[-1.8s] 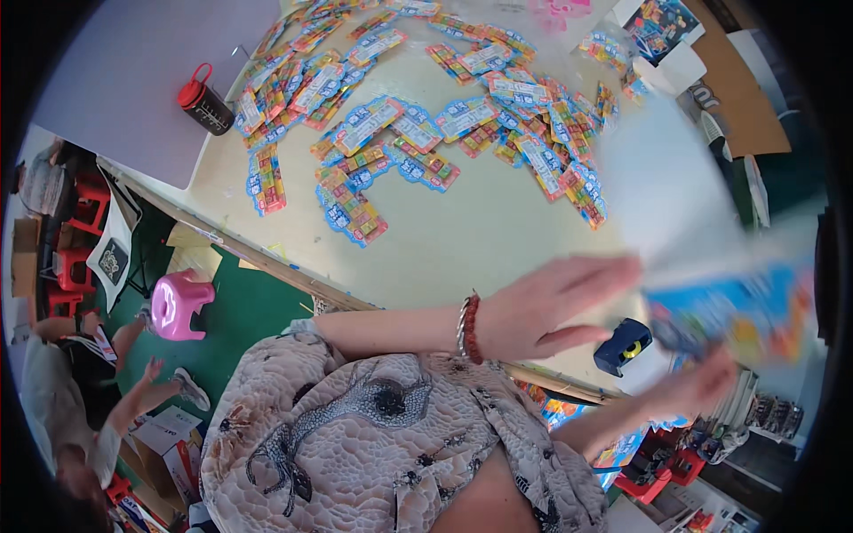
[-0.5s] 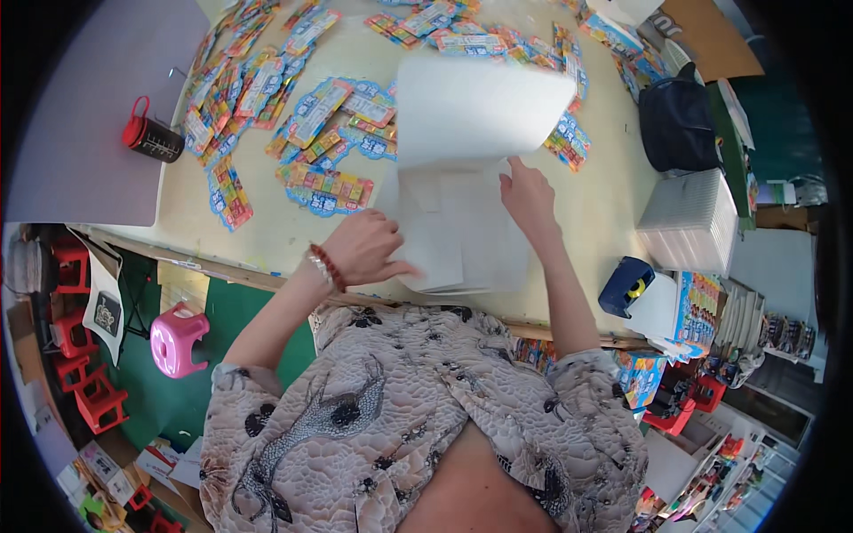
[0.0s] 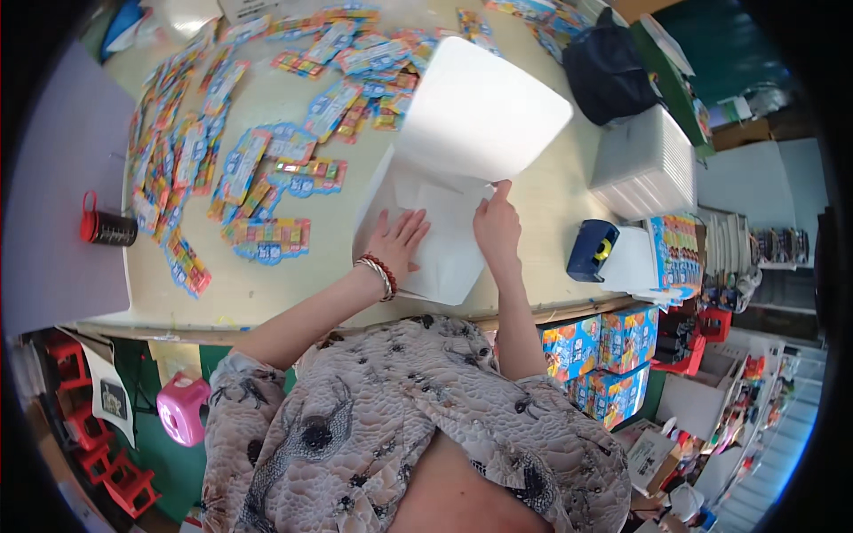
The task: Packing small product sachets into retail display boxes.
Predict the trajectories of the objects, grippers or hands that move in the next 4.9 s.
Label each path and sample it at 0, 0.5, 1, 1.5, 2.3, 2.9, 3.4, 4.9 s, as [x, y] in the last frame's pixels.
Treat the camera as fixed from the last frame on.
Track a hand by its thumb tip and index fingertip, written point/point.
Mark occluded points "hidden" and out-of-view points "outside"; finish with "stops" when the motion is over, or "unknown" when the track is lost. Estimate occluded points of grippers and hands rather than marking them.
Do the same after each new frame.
blue and white cardboard display box: [437, 203] [429, 207] [421, 199] [425, 198] [414, 201] [421, 203] [427, 204] [470, 193]
clear plastic insert tray: hidden hidden hidden [678, 154] [674, 155] [670, 154] hidden [447, 229]
left hand: [413, 269]/[425, 221] [411, 282]/[407, 249] [403, 275]/[403, 256] [423, 277]/[423, 241] [399, 291]/[407, 249] unknown
right hand: [482, 205]/[496, 190] [477, 217]/[487, 216] [406, 237]/[408, 226] [671, 185]/[679, 182] [674, 190]/[672, 188] [678, 163]/[680, 165] unknown

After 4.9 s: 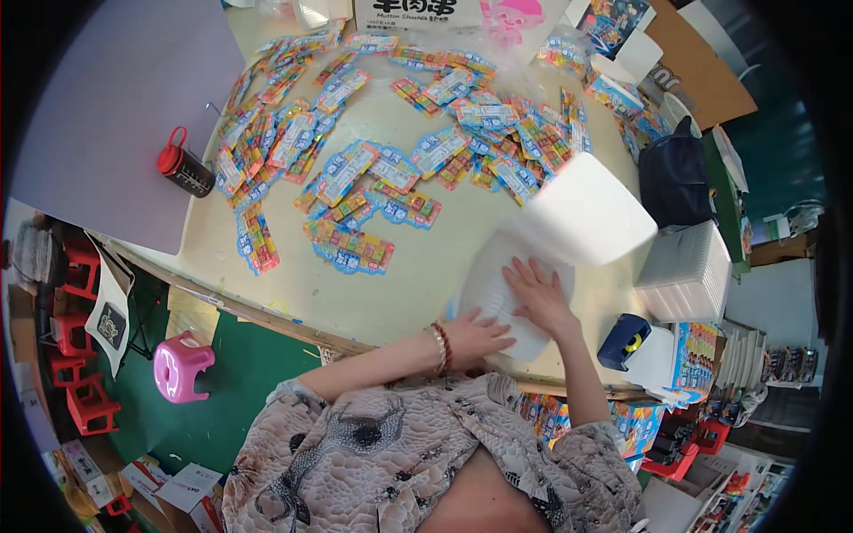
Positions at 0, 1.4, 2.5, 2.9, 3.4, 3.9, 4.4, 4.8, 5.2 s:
blue and white cardboard display box: [536, 264] [593, 298] stops
clear plastic insert tray: [513, 290] hidden [567, 308] stops
stack of colourful candy sachets: hidden hidden hidden [421, 231] [419, 227] [443, 230] [410, 309] [415, 332] [407, 338]
left hand: [488, 367]/[502, 338] [321, 127]/[311, 111] [416, 223]/[394, 203] [406, 230]/[398, 210] [393, 224]/[386, 209] [420, 251]/[422, 218] [395, 333]/[386, 292] [394, 336]/[397, 307] [384, 344]/[391, 323]
right hand: [521, 313]/[509, 269] [554, 142]/[558, 136] [429, 235]/[448, 182] [433, 261]/[459, 211] [442, 232]/[460, 223] [463, 226]/[469, 219] [465, 307]/[481, 278] [477, 328]/[471, 304] [452, 295]/[429, 276]

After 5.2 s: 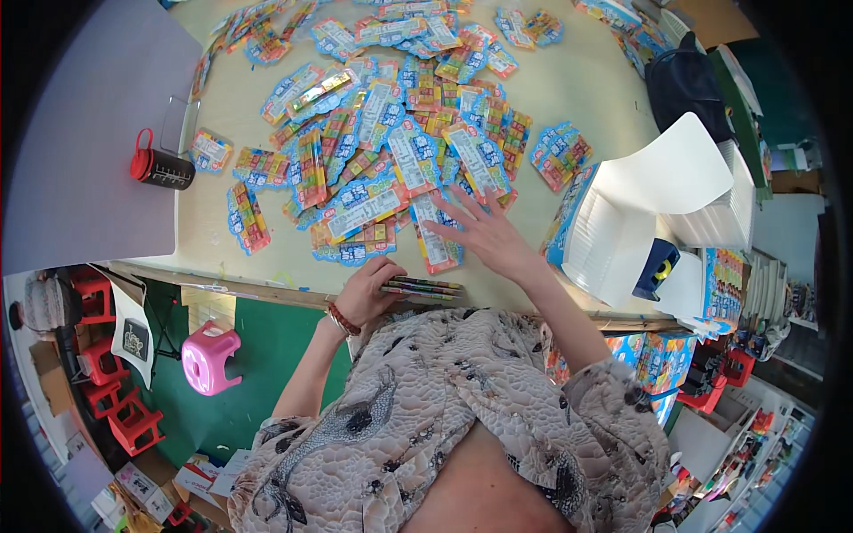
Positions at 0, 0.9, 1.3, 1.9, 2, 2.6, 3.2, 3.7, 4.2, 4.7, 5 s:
stack of colourful candy sachets: [422, 288] [424, 267] [429, 279] [415, 284] [400, 285] [397, 262] [407, 274] [412, 263] [406, 262] [417, 267] [421, 276]
left hand: [399, 298]/[404, 275] [402, 281]/[401, 250] [401, 294]/[405, 266] [388, 308]/[394, 268] [383, 307]/[382, 270] [388, 300]/[375, 256] [391, 293]/[379, 251] [393, 290]/[388, 241] [399, 284]/[375, 227] [401, 298]/[396, 244] [410, 299]/[397, 249]
right hand: [464, 235]/[436, 219] [481, 181]/[497, 154] [466, 220]/[430, 201] [375, 219]/[357, 196] [378, 219]/[357, 198] [442, 183]/[404, 168] [395, 247]/[388, 233] [345, 140]/[357, 143] [402, 231]/[386, 228] [305, 172]/[290, 179] [398, 234]/[392, 225]

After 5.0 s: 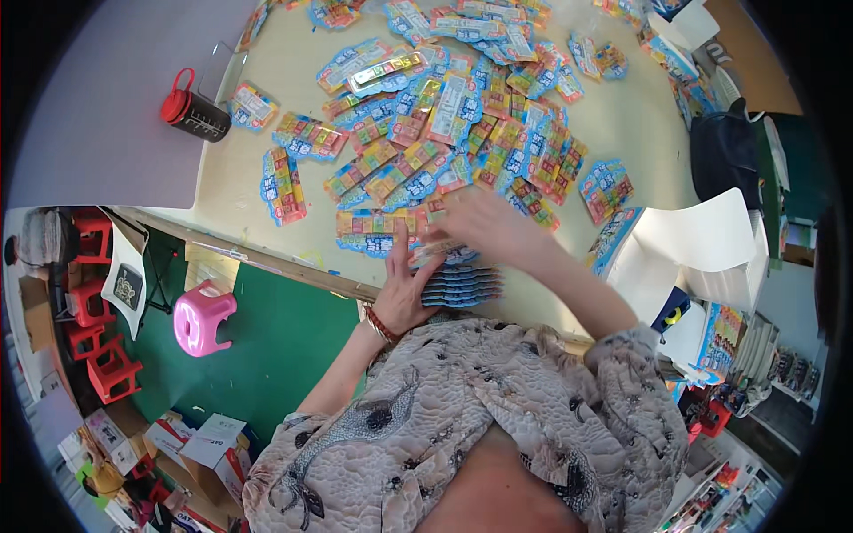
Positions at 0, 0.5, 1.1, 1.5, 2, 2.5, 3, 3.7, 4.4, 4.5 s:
stack of colourful candy sachets: [460, 281] [472, 270] [471, 265] [468, 265] [469, 262] [478, 276] [479, 263] stops
left hand: [440, 300]/[442, 250] [441, 296]/[461, 239] [440, 292]/[453, 230] [442, 292]/[454, 225] [446, 292]/[425, 205] [453, 302]/[442, 218] [455, 290]/[441, 211] [449, 291]/[449, 213] [446, 291]/[444, 213] [445, 291]/[440, 213]
right hand: [447, 235]/[443, 224] [551, 168]/[561, 158] [503, 189]/[500, 154] [542, 195]/[546, 167] [474, 220]/[473, 216] [539, 260]/[512, 240] [538, 263]/[530, 222] [526, 271]/[526, 227] [519, 267]/[522, 230] [518, 262]/[520, 232]

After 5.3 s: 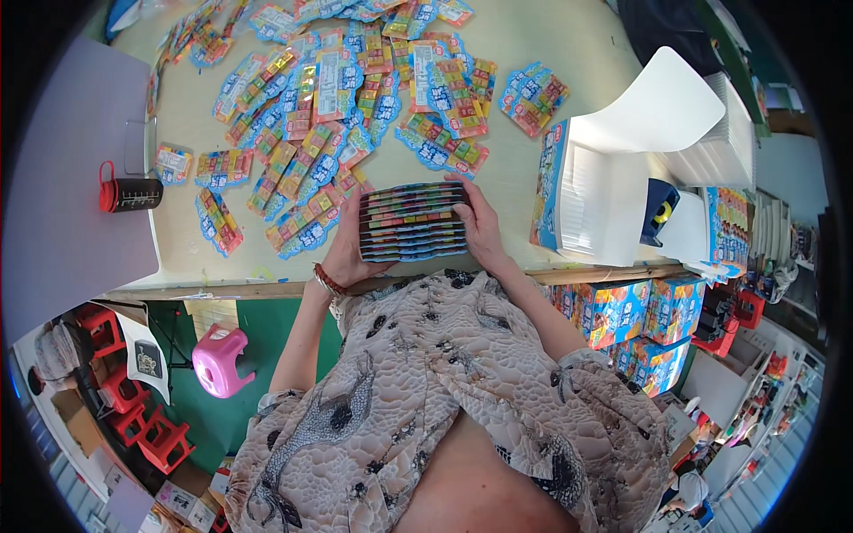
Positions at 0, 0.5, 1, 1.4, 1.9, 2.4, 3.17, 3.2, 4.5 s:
blue and white cardboard display box: [605, 175] [605, 175] [605, 175] [599, 171] [578, 133] stops
clear plastic insert tray: [578, 197] [578, 197] [578, 197] [574, 186] [545, 142] [545, 142] [545, 142] [545, 142] hidden
stack of colourful candy sachets: [413, 223] [414, 221] [408, 222] [409, 221] [397, 222] [397, 225] [404, 228] [404, 229] [480, 200]
left hand: [397, 260]/[358, 186] [396, 256]/[367, 186] [398, 260]/[374, 197] [400, 260]/[374, 197] [386, 263]/[361, 198] [383, 263]/[361, 198] [386, 264]/[369, 196] [386, 264]/[369, 196] [442, 226]/[450, 143]
right hand: [457, 202]/[456, 176] [457, 203]/[456, 174] [529, 226]/[534, 196] [559, 255]/[545, 240] [479, 212]/[496, 172] [453, 218]/[447, 176] [459, 222]/[452, 191] [459, 222]/[452, 191] [519, 246]/[539, 157]

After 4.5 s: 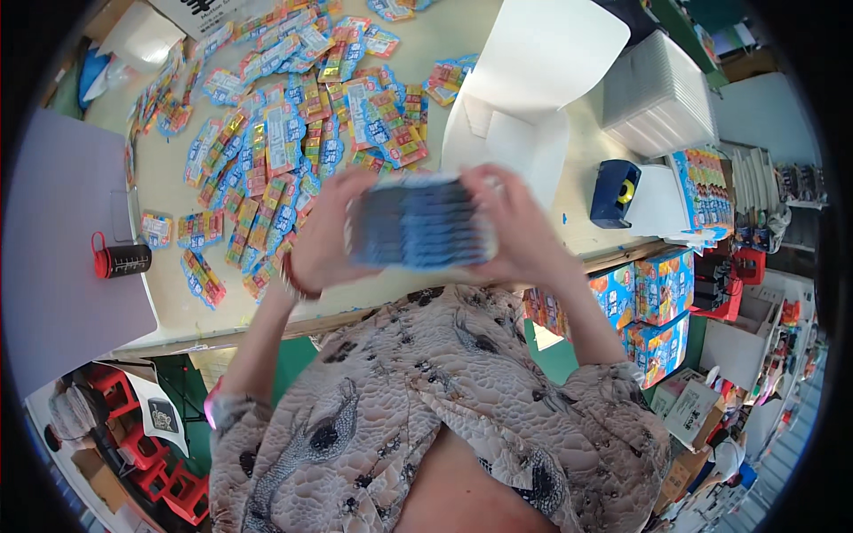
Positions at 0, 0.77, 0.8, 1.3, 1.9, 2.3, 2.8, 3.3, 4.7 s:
blue and white cardboard display box: [517, 127] [523, 130] [523, 131] [538, 143] [539, 145] [543, 143] [549, 128] [538, 112] [513, 113]
stack of colourful candy sachets: [418, 224] [521, 171] [522, 173] [522, 189] [519, 186] [524, 187] [540, 177] [506, 167] [512, 166]
small bunch of colourful candy sachets: hidden hidden hidden hidden hidden hidden [391, 176] [391, 176] [350, 192]
left hand: [391, 255]/[377, 176] [482, 196]/[501, 133] [484, 198]/[501, 134] [482, 209]/[502, 152] [480, 201]/[502, 152] [496, 216]/[514, 150] [514, 168]/[534, 138] [498, 204]/[522, 149] [259, 233]/[224, 211]
right hand: [470, 260]/[465, 169] [535, 208]/[540, 199] [538, 207]/[541, 199] [534, 216]/[532, 215] [535, 220]/[536, 212] [535, 220]/[536, 216] [582, 172]/[594, 150] [515, 109]/[525, 79] [344, 180]/[330, 164]

